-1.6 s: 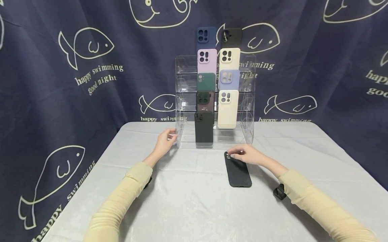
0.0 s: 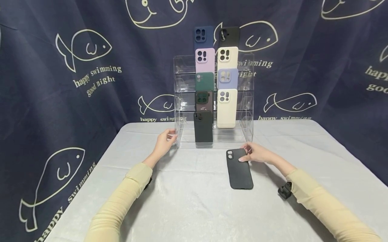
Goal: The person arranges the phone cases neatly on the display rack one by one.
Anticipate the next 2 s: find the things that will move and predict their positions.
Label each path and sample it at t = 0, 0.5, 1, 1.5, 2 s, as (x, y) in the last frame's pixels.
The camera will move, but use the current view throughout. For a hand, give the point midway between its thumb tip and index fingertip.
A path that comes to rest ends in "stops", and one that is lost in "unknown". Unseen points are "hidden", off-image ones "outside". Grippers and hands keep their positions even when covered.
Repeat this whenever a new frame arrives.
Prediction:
black phone case: (239, 169) (242, 154) (233, 127) (229, 126) hidden
right hand: (245, 155) (251, 135) (247, 111) (241, 112) unknown

